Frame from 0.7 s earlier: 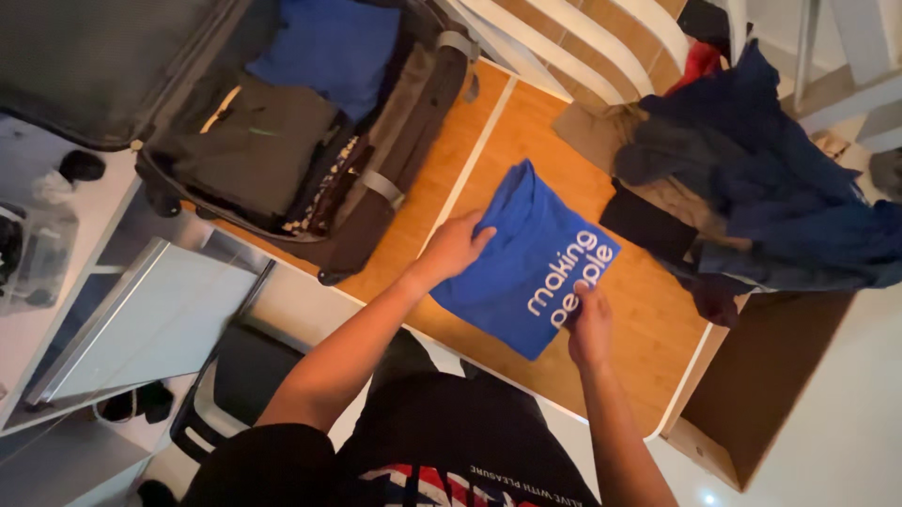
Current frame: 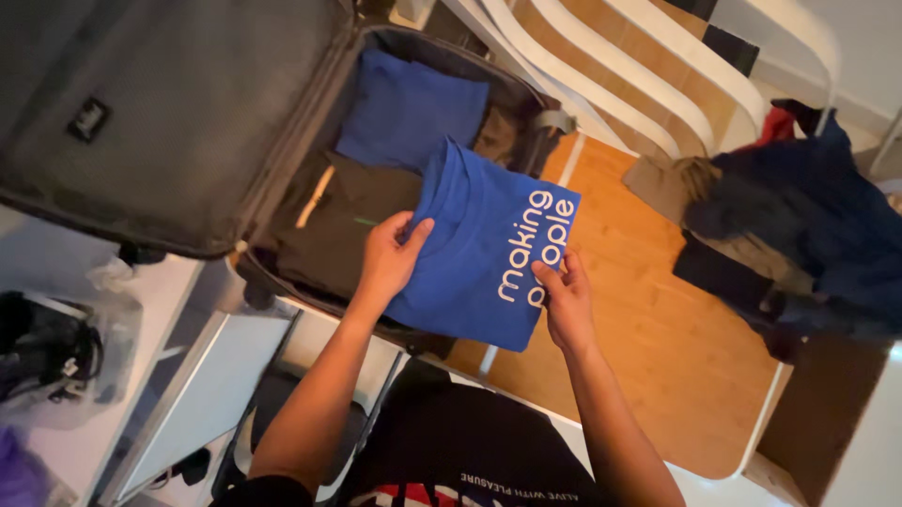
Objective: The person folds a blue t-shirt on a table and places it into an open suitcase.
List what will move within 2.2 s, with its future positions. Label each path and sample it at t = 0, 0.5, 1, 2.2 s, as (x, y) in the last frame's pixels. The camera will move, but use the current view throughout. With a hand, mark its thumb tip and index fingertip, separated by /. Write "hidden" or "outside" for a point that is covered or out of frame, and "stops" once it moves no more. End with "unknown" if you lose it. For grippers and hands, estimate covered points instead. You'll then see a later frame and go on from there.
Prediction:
blue t-shirt with white lettering: (482, 246) (426, 116) (426, 121) (433, 126)
left hand: (432, 220)/(427, 219) (380, 96)/(366, 85) (425, 154)/(403, 114) (427, 155)/(407, 113)
right hand: (538, 263)/(544, 246) (470, 136)/(477, 122) (440, 169)/(448, 121) (437, 177)/(444, 134)

